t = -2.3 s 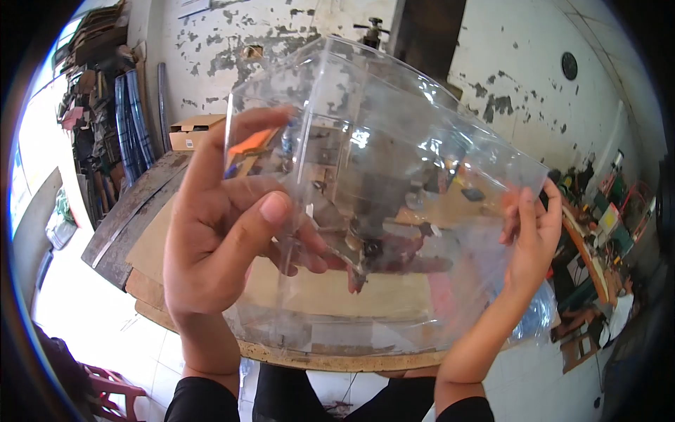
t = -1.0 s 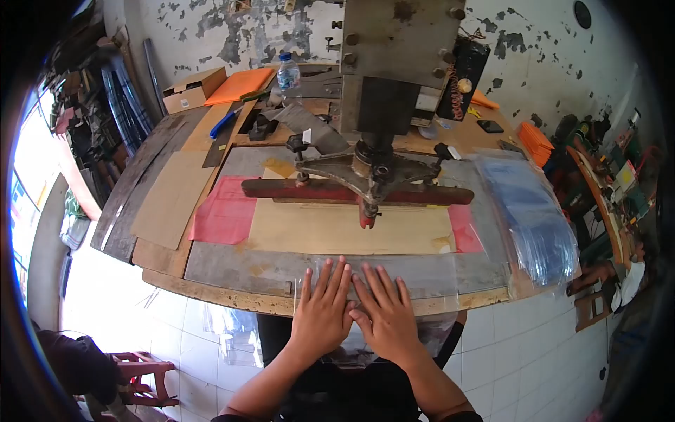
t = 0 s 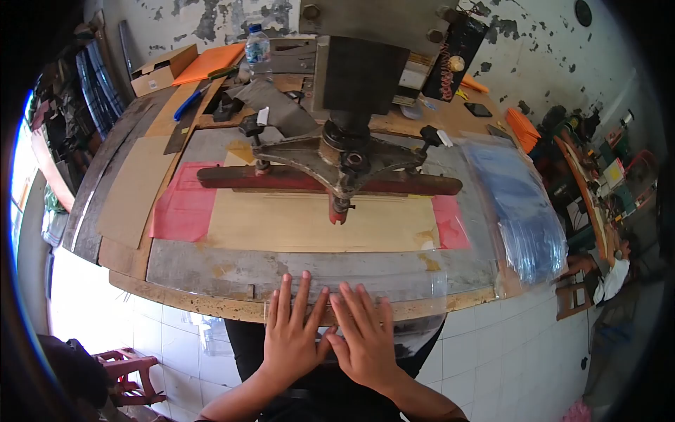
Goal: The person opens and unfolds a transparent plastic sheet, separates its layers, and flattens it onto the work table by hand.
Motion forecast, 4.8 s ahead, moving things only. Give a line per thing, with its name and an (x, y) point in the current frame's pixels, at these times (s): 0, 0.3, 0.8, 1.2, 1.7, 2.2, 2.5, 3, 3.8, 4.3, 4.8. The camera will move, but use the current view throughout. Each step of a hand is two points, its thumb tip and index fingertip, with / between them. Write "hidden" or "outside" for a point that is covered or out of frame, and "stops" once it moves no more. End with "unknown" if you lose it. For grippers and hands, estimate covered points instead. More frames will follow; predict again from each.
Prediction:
transparent plastic sheet: (356, 313) (357, 310) (355, 318) (354, 320) (357, 319) (357, 316) (356, 315) (357, 314) (352, 310) (351, 311) (343, 317)
right hand: (333, 336)/(340, 297) (381, 312)/(388, 279) (404, 299)/(419, 269) (406, 298)/(421, 269) (408, 296)/(420, 269) (406, 297)/(421, 268) (406, 297)/(421, 268) (406, 297)/(421, 268) (350, 313)/(353, 276) (394, 301)/(405, 266) (392, 306)/(402, 276)

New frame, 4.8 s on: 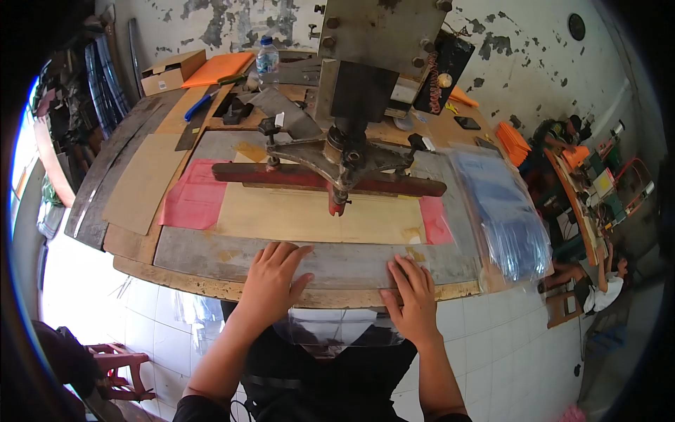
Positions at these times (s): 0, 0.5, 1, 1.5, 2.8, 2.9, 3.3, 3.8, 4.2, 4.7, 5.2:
transparent plastic sheet: (340, 299) (342, 287) (344, 270) (345, 273) (370, 328) (366, 323) (360, 295) (353, 293) (348, 290) stops
left hand: (308, 276)/(309, 251) (291, 230)/(287, 211) (328, 316)/(325, 279) (323, 331)/(326, 283) (302, 293)/(294, 253) (305, 265)/(296, 234) (328, 299)/(329, 269) (332, 302)/(331, 264) (285, 266)/(282, 249) (282, 265)/(277, 263) (279, 263)/(276, 258)
right hand: (384, 292)/(392, 265) (361, 288)/(370, 254) (369, 273)/(382, 239) (358, 334)/(362, 291) (481, 269)/(484, 251) (442, 252)/(447, 241) (409, 259)/(416, 250) (404, 264)/(409, 252) (400, 264)/(410, 248) (405, 258)/(417, 255) (404, 259)/(413, 251)

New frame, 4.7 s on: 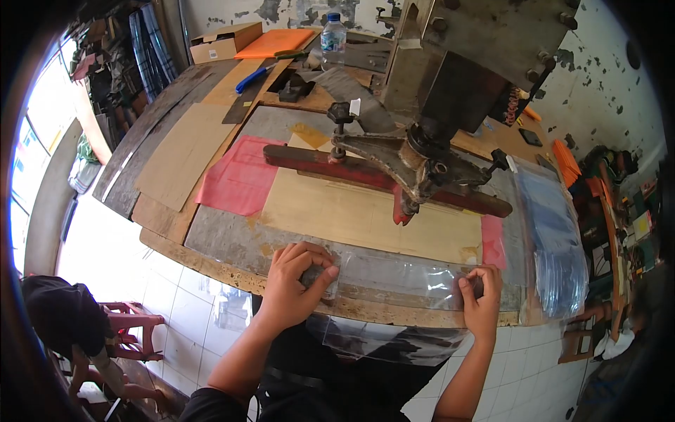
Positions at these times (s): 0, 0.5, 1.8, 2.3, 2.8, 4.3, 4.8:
left hand: (332, 272)/(326, 269) (329, 268)/(326, 262) (324, 280)/(345, 261) (344, 287)/(345, 262) (338, 297)/(357, 270) (382, 308)/(396, 273) (383, 309)/(395, 274)
right hand: (459, 280)/(471, 278) (459, 281)/(469, 274) (461, 282)/(463, 278) (460, 283)/(464, 277) (457, 283)/(464, 273) (442, 303)/(460, 275) (441, 303)/(459, 276)

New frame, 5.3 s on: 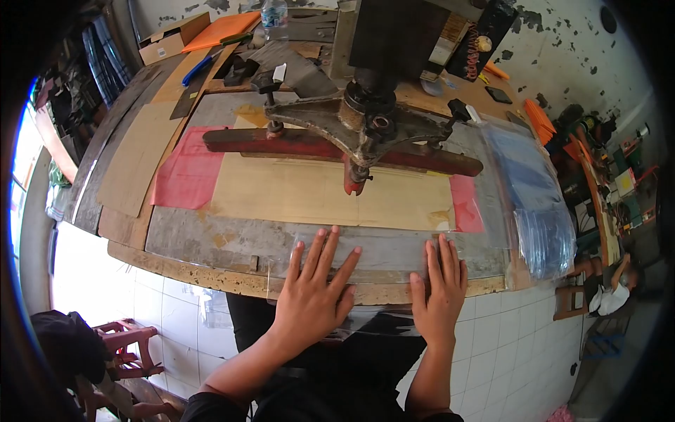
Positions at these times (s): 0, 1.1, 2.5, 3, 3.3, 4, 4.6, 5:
transparent plastic sheet: (369, 285) (368, 285) (344, 287) (347, 286) (347, 285) (348, 289) (352, 291) (354, 292)
left hand: (350, 289)/(356, 249) (351, 288)/(356, 249) (272, 264)/(266, 259) (270, 262)/(262, 261) (265, 261)/(257, 257) (289, 281)/(284, 257) (340, 300)/(330, 251) (340, 301)/(330, 251)

